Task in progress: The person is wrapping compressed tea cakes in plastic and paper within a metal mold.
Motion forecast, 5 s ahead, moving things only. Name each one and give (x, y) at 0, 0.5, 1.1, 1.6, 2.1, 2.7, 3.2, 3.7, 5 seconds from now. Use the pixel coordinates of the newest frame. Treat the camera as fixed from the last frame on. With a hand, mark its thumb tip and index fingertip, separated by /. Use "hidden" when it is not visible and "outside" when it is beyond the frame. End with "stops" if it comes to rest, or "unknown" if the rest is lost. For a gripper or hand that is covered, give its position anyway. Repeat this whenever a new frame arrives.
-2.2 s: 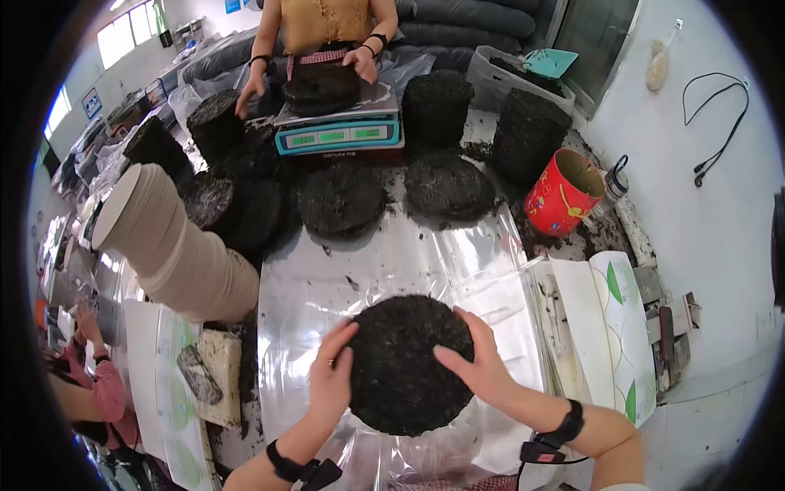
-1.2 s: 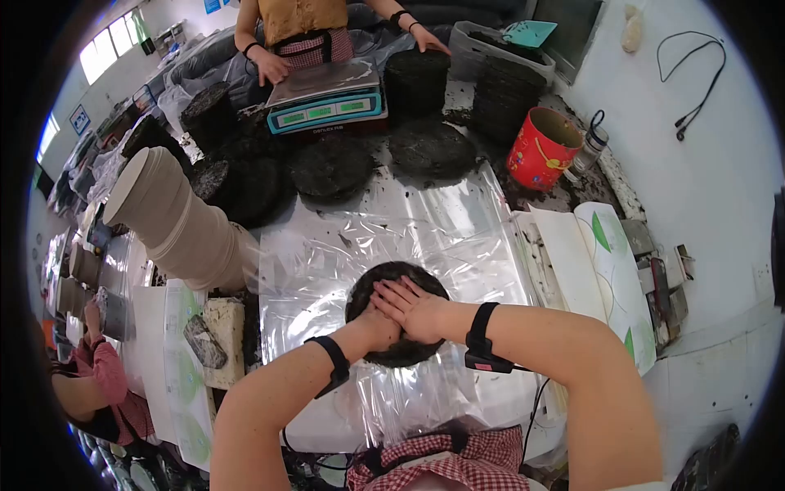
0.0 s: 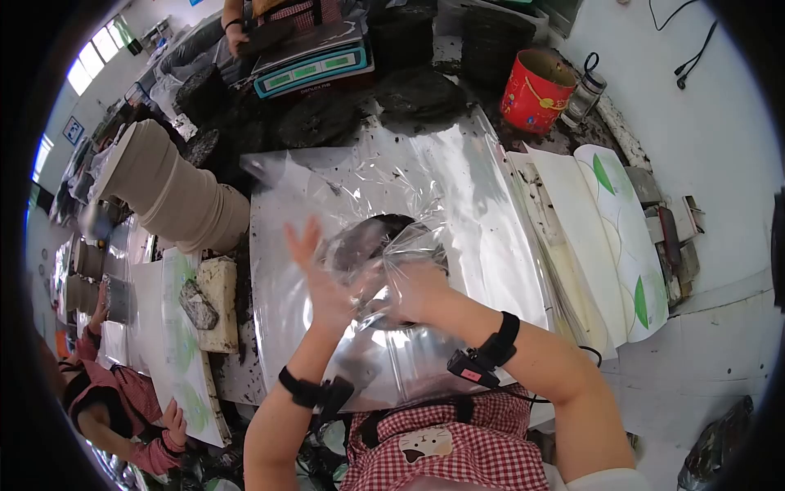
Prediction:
dark round tea cake: (388, 255) (392, 280) (394, 277) (398, 279) (405, 274) (391, 282) (411, 266) (192, 357) hidden
metal ring mold: (388, 268) (388, 268) (388, 268) (388, 268) (388, 268) (391, 282) (397, 328) (367, 375) (435, 298)
clear plastic sheet: (368, 252) (398, 279) (392, 282) (394, 282) (403, 280) (392, 285) (411, 262) (192, 358) hidden
round green and white label: hidden hidden (620, 161) (618, 169) (597, 133) (390, 274) (411, 266) (192, 357) hidden
clear plastic sheet: hidden hidden hidden hidden hidden hidden hidden (382, 300) (363, 289)
left hand: (365, 262)/(323, 226) (392, 298)/(360, 235) (411, 299)/(388, 245) (410, 289)/(389, 244) (412, 275)/(417, 241) (326, 267)/(348, 255) (338, 300)/(346, 278) (303, 368)/(305, 355) (321, 391)/(317, 384)
right hand: (374, 301)/(383, 277) (398, 260)/(391, 224) (410, 299)/(405, 283) (595, 174)/(601, 170) (582, 172)/(586, 156) (371, 301)/(357, 260) (385, 368)/(371, 339) (382, 324)/(344, 275) (459, 361)/(473, 347)

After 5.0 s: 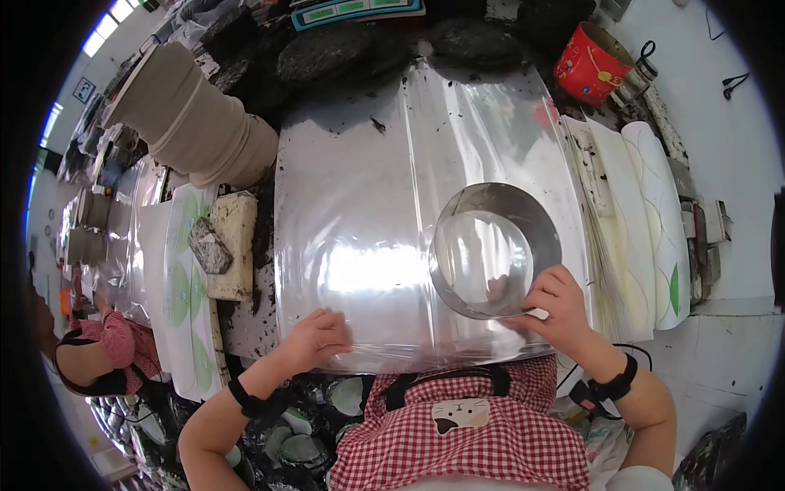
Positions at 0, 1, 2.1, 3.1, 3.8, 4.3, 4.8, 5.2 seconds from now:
metal ring mold: (495, 250) (453, 221) stops
clear plastic sheet: (411, 233) (430, 212) stops
dark round tea cake: hidden hidden (471, 136) (443, 175) hidden hidden hidden hidden
dark round tea cake: hidden hidden hidden (446, 30) (443, 170) (527, 126) (499, 128) (452, 193)
dark round tea cake: hidden hidden hidden hidden hidden (437, 180) (456, 219) hidden
left hand: (348, 349)/(344, 340) (175, 124)/(134, 86) (479, 185)/(444, 84) (479, 253)/(495, 208) (398, 148)/(379, 136) (488, 212)/(465, 150) (391, 128)/(428, 130) (496, 228)/(476, 143)
right hand: (513, 323)/(532, 309) (513, 179)/(504, 125) (513, 206)/(483, 168) (474, 68)/(474, 76) (485, 133)/(506, 85) (588, 118)/(567, 106) (568, 98)/(565, 71) (482, 191)/(503, 127)

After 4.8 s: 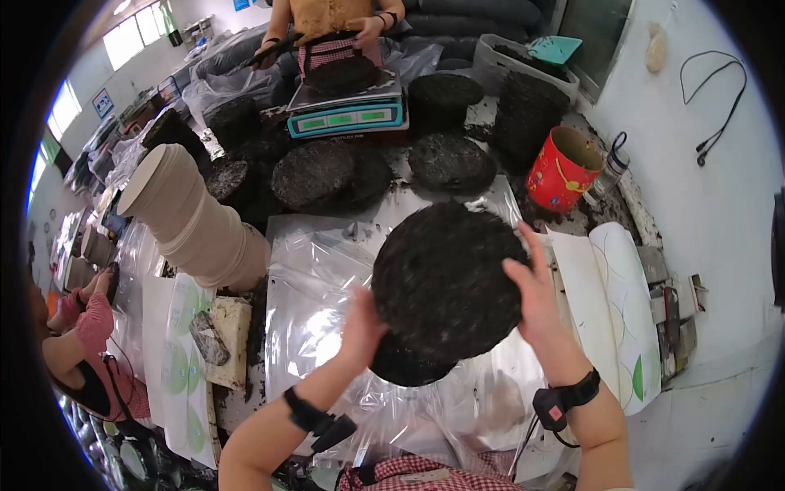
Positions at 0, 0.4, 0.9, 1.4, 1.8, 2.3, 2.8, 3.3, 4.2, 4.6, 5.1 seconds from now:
clear plastic sheet: (399, 344) (399, 344) (399, 344) (399, 344) (399, 344) (399, 341) (405, 307) (402, 359) (407, 355) (409, 355) (414, 349)
dark round tea cake: (450, 281) (408, 335) (411, 327) (409, 330) (408, 328) (415, 357) (415, 357) (415, 357) (417, 364) (416, 362) (413, 356)
round green and white label: hidden hidden hidden hidden hidden hidden hidden (655, 352) (657, 380) (729, 363) (425, 365)
left hand: (358, 283)/(394, 275) (440, 368)/(427, 299) (433, 362)/(421, 318) (425, 361)/(430, 315) (419, 362)/(415, 307) outside (415, 361)/(379, 316) (432, 368)/(396, 327) (431, 375)/(422, 329) (430, 371)/(424, 328) (428, 371)/(437, 344)
right hand: (506, 261)/(513, 224) (434, 333)/(454, 280) (408, 349)/(386, 306) (346, 309)/(349, 268) (414, 431)/(397, 394) (485, 438)/(493, 397) (393, 394)/(412, 379) (425, 356)/(427, 332) (637, 385)/(647, 375) (739, 383)/(736, 377) (426, 406)/(428, 355)

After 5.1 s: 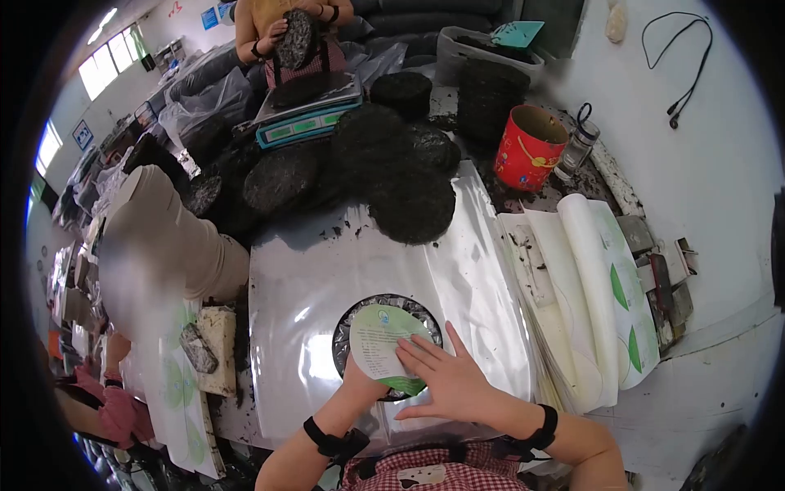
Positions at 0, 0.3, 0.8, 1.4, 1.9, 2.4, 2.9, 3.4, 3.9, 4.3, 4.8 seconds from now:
metal ring mold: (388, 347) (388, 347) (370, 397) (368, 413) (398, 364) (394, 362) (394, 287) stops
clear plastic sheet: (388, 338) (385, 341) (370, 362) hidden hidden hidden hidden hidden hidden hidden hidden
dark round tea cake: (388, 345) (385, 344) (370, 364) hidden hidden hidden hidden hidden hidden hidden hidden
round green and white label: (391, 349) (375, 345) (370, 367) hidden hidden hidden hidden hidden hidden hidden hidden
clear plastic sheet: hidden hidden hidden (371, 340) (371, 340) (368, 343) (389, 339) (389, 329) stops
beige paper disc: hidden hidden hidden hidden hidden hidden (128, 218) (132, 195) (258, 207) hidden hidden
dark round tea cake: (412, 204) (412, 204) (412, 204) (412, 204) (412, 204) (412, 204) (412, 204) (412, 204) (425, 155) (395, 279) (391, 287)
left hand: (405, 359)/(410, 330) (335, 325)/(334, 297) (320, 361)/(330, 347) (312, 412)/(310, 396) (308, 416)/(308, 408) (313, 431)/(318, 423) (323, 448)/(325, 442) (133, 209)/(124, 186) (252, 281)/(256, 249) (407, 325)/(379, 245) (411, 326)/(389, 274)
right hand: (400, 392)/(398, 340) (366, 363)/(358, 319) (372, 442)/(363, 409) (339, 417)/(330, 370) (433, 410)/(431, 392) (421, 420)/(430, 402) (422, 452)/(403, 429) (454, 196)/(466, 192) (451, 150)/(456, 150) (406, 341)/(403, 309) (389, 315)/(376, 265)

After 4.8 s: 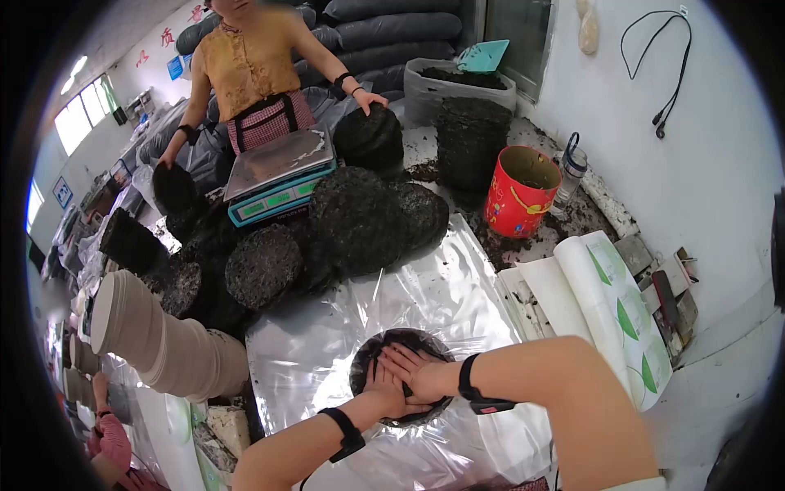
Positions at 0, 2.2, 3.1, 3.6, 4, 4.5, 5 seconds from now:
dark round tea cake: (402, 374) (390, 420) hidden hidden hidden hidden hidden
dark round tea cake: (356, 215) (338, 202) (494, 326) (438, 375) (407, 429) (410, 420) (405, 419)
dark round tea cake: hidden hidden (407, 426) (415, 447) hidden hidden hidden
left hand: (428, 407)/(396, 356) (416, 452)/(434, 435) (447, 435)/(429, 390) (378, 420)/(375, 388) (402, 441)/(377, 406) (433, 449)/(414, 397) (428, 444)/(419, 397)
right hand: (405, 402)/(382, 353) (357, 203)/(356, 198) (533, 333)/(519, 321) (478, 385)/(512, 311) (440, 426)/(462, 376) (416, 433)/(379, 405) (438, 441)/(425, 405)

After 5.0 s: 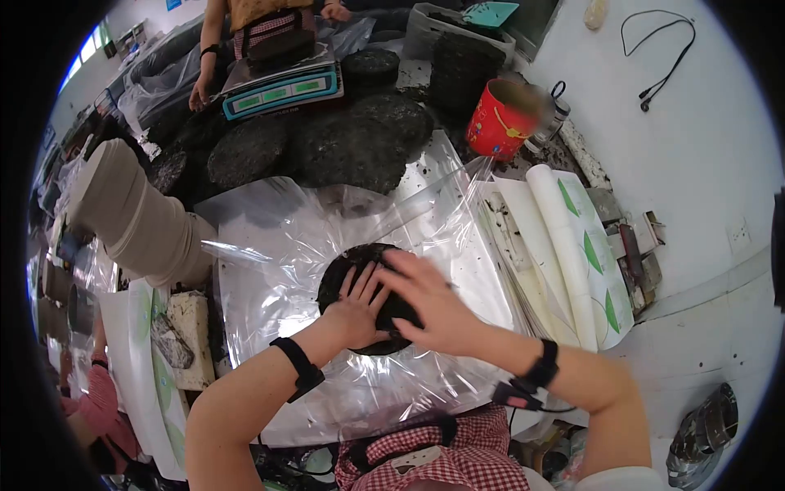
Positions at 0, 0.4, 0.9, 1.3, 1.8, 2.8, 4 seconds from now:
clear plastic sheet: (365, 307) (365, 307) (365, 307) (365, 307) (369, 310) (349, 317) (355, 327)
dark round tea cake: (372, 298) (375, 299) (373, 303) (379, 309) (381, 315) (381, 315) (371, 326)
white label backing sheet: (562, 252) (562, 252) (562, 252) (562, 252) (562, 252) (562, 252) (551, 214)
left hand: (393, 332)/(387, 279) (389, 335)/(387, 278) (388, 339)/(386, 282) (387, 346)/(392, 288) (448, 435)/(462, 412) (378, 329)/(315, 286) (382, 343)/(374, 290)
right hand: (405, 315)/(397, 262) (512, 263)/(531, 218) (519, 240)/(539, 203) (481, 346)/(503, 297) (443, 359)/(464, 298) (375, 308)/(364, 282) (568, 281)/(564, 274)

